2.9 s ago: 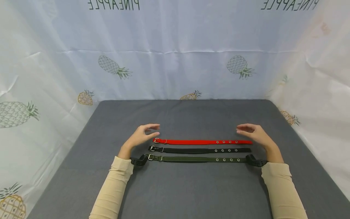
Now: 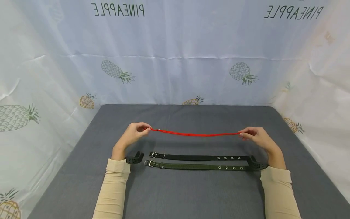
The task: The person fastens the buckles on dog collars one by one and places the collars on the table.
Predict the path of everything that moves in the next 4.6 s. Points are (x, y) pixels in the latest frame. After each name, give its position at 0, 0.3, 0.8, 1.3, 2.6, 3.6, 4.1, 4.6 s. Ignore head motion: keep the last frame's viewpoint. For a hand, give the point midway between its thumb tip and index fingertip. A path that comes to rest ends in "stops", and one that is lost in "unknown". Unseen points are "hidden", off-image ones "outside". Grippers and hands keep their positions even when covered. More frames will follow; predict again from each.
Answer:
red dog collar: (199, 135) (198, 130) (196, 129) (194, 137) (194, 144) (194, 144) (194, 145) (196, 150)
left hand: (149, 131) (149, 125) (157, 121) (168, 122) (182, 130) (183, 132) (187, 136) (187, 134)
right hand: (242, 136) (242, 132) (232, 123) (211, 122) (193, 132) (192, 133) (187, 134) (184, 131)

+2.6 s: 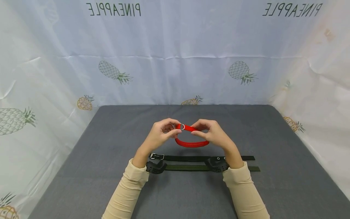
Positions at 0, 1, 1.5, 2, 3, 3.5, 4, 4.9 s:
left hand: (180, 131) (181, 132) (185, 137) (185, 135) (182, 133) (184, 134) (181, 130) (181, 131)
right hand: (191, 133) (190, 134) (186, 135) (183, 132) (186, 130) (184, 131) (185, 129) (183, 131)

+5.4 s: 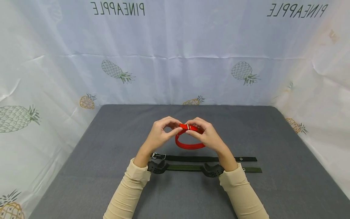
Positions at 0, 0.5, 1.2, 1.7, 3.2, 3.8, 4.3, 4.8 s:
left hand: (182, 129) (181, 129) (177, 127) (170, 122) (173, 122) (185, 128) (186, 131) (185, 132)
right hand: (185, 131) (186, 131) (187, 131) (190, 129) (192, 127) (190, 127) (188, 128) (186, 129)

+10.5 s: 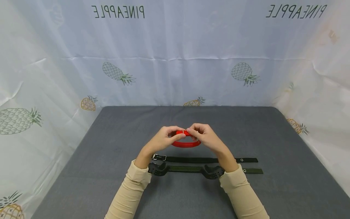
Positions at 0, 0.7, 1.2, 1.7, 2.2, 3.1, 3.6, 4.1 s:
red dog collar: (185, 144) (185, 129) (174, 124) (166, 123) (163, 125) (160, 123) stops
left hand: (186, 137) (184, 137) (175, 134) (166, 133) (158, 135) (149, 130) stops
right hand: (188, 135) (202, 119) (203, 119) (201, 122) stops

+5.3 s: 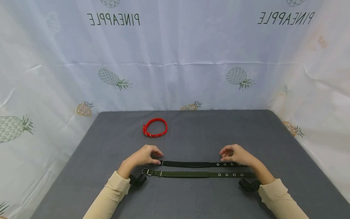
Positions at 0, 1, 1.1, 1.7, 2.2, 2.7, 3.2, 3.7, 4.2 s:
black dog collar: (199, 165) (198, 158) (198, 155) (195, 137) (193, 128) (190, 123) (186, 121) (185, 126) (188, 128)
left hand: (160, 163) (157, 160) (156, 157) (154, 140) (153, 131) (149, 127) (147, 124) stops
right hand: (221, 160) (229, 163) (229, 160) (231, 142) (232, 138) (228, 135) (225, 135) (229, 138) (229, 129)

